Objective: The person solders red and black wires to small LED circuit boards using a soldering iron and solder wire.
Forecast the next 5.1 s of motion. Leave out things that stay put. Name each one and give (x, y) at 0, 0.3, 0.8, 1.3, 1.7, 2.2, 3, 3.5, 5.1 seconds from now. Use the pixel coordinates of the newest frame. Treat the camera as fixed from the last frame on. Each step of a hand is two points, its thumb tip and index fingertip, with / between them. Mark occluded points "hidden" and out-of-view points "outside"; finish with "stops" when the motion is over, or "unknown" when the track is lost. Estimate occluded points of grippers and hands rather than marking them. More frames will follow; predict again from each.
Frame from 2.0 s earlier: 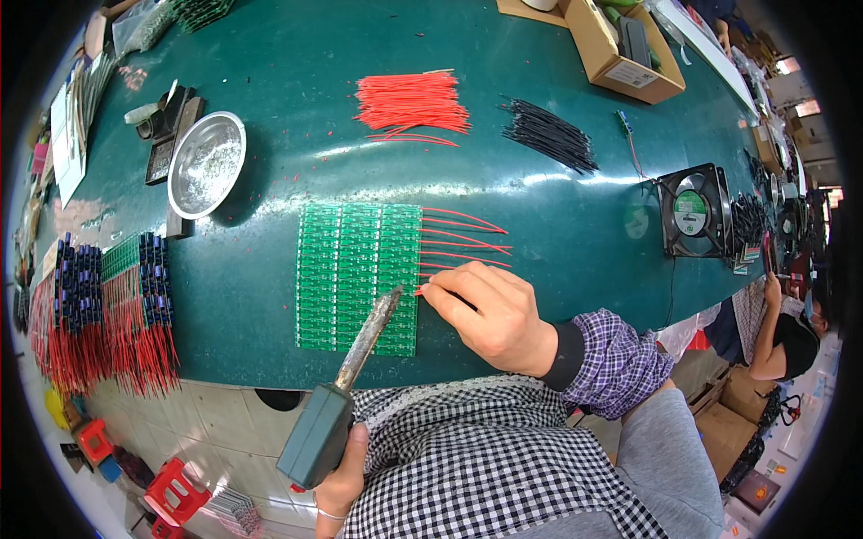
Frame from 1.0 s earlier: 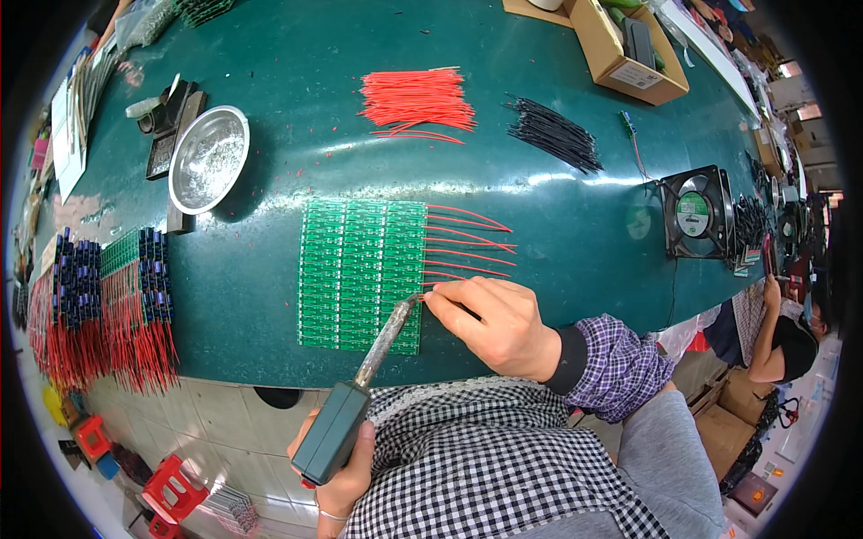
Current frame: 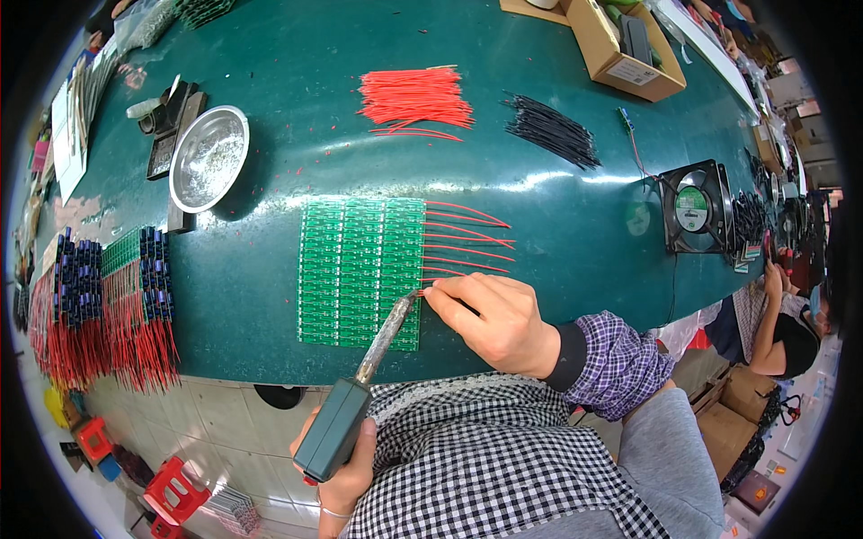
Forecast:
soldering gun: (344, 404) (337, 411) (337, 411) (336, 414) (343, 411) (341, 417) (337, 423) (345, 421) (175, 310)
small bunch of red wires: (423, 292) (424, 292) (424, 294) (422, 308) (422, 304) (423, 303) (426, 309) (424, 316) (443, 320)
left hand: (365, 421)/(349, 413) (362, 427)/(345, 418) (365, 427)/(344, 418) (364, 429)/(343, 420) (366, 430)/(348, 419) (366, 433)/(350, 426) (365, 435)/(346, 430) (368, 438)/(353, 430) (211, 334)/(185, 320)
right hand: (446, 309)/(438, 293) (446, 309)/(440, 294) (446, 307)/(439, 293) (447, 316)/(438, 303) (449, 320)/(440, 306) (447, 319)/(440, 305) (445, 320)/(439, 309) (446, 327)/(440, 314) (442, 151)/(439, 142)

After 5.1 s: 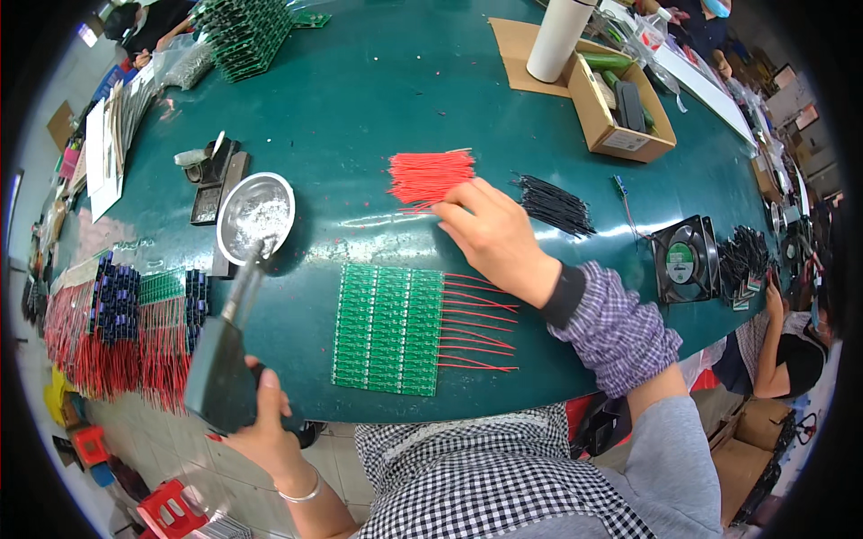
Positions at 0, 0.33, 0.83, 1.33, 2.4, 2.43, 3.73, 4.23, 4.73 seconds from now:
soldering gun: (222, 350) (255, 402) (267, 413) (283, 429) (368, 454) (368, 454) (365, 461) (371, 461) (364, 467)
small bunch of red wires: (421, 209) (414, 209) (467, 210) (525, 213) (437, 374) stops
left hand: (254, 374)/(230, 359) (292, 418)/(265, 402) (307, 430)/(276, 412) (324, 451)/(289, 431) (385, 476)/(369, 467) (385, 476)/(370, 467) (383, 481)/(369, 472) stops
right hand: (454, 230)/(451, 223) (429, 215)/(431, 214) (461, 206)/(455, 201) (481, 254)/(477, 249) (459, 385)/(446, 373) stops

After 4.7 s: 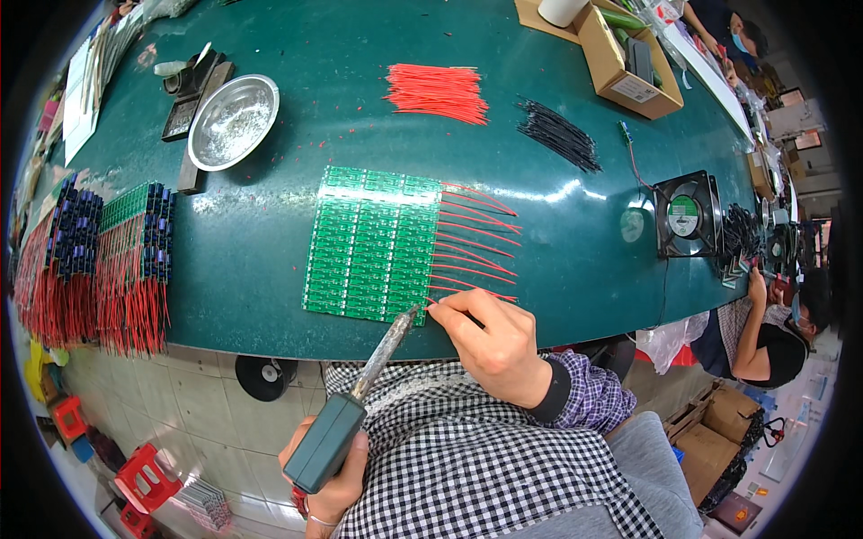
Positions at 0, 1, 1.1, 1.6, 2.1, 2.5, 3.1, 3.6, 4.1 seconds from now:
soldering gun: (337, 415) (346, 415) (346, 416) (325, 413) (154, 246) (198, 292) (212, 285) (223, 257) (230, 255)
small bunch of red wires: (430, 305) (429, 315) (429, 316) (434, 309) (468, 321) stops
small bunch of black wires: (557, 146) (557, 146) (557, 146) (557, 146) (557, 146) (556, 129) (551, 115) (538, 104) (556, 136)
left hand: (358, 437)/(342, 426) (361, 442)/(344, 430) (360, 441)/(344, 431) (355, 435)/(334, 422) (187, 286)/(170, 275) (234, 310)/(208, 297) (259, 313)/(225, 295) (257, 317)/(224, 297) (266, 311)/(240, 292)
right hand: (448, 321)/(442, 309) (443, 327)/(440, 321) (443, 327)/(438, 321) (445, 326)/(442, 320) (557, 167)/(559, 155) (559, 147)/(561, 142) (555, 158)/(553, 150) (509, 168)/(514, 164) (560, 161)/(560, 154)

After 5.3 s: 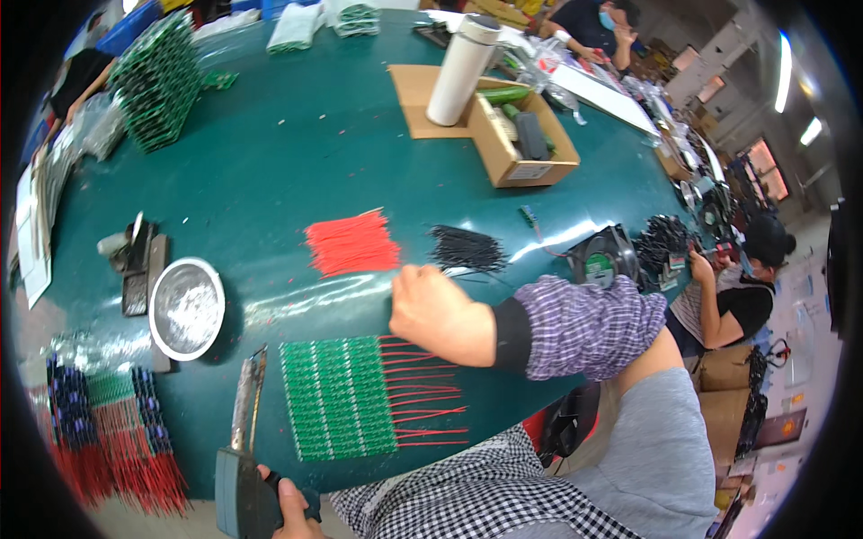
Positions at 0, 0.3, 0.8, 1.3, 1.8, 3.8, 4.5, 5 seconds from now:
soldering gun: (243, 472) (238, 443) (240, 446) (294, 458) (320, 461) (272, 450) (299, 465) (321, 467)
small bunch of black wires: (403, 271) (430, 277) (423, 271) (381, 341) (384, 343) (383, 344) (392, 350) (389, 354)
left hand: (284, 478)/(247, 462) (286, 471)/(242, 448) (297, 468)/(261, 442) (324, 472)/(297, 452) (339, 479)/(307, 465) (314, 482)/(284, 454) (333, 489)/(299, 467) (351, 488)/(319, 470)
right hand: (420, 315)/(424, 306) (413, 319)/(414, 307) (414, 323)/(416, 313) (407, 354)/(390, 339) (411, 364)/(394, 342) (409, 367)/(391, 344) (417, 368)/(402, 346) (414, 371)/(400, 351)

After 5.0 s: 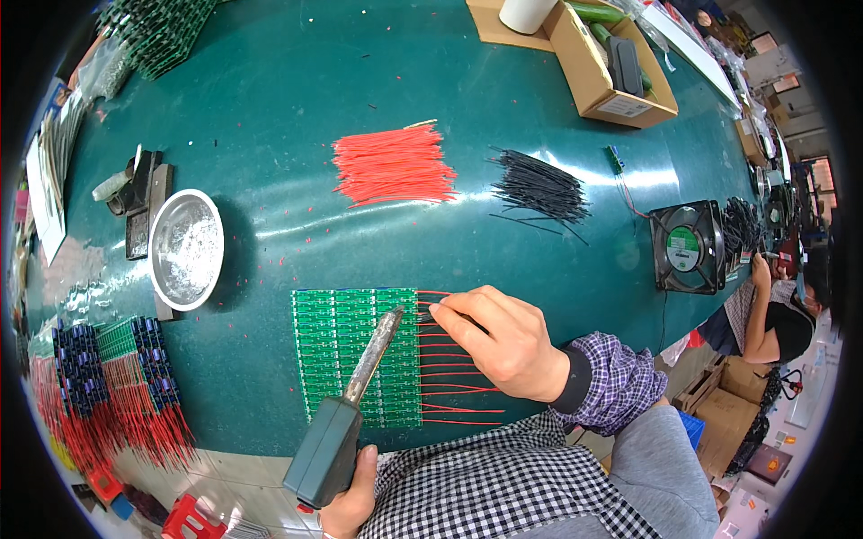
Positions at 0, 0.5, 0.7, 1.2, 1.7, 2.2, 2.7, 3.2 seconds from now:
soldering gun: (334, 424) (342, 425) (344, 423) (332, 435) (331, 437) (347, 431) (338, 443) (338, 441)
left hand: (364, 450)/(332, 427) (366, 450)/(338, 430) (375, 453)/(350, 429) (357, 454)/(331, 436) (359, 457)/(327, 432) (374, 457)/(353, 433) (361, 461)/(334, 442) (370, 464)/(341, 439)

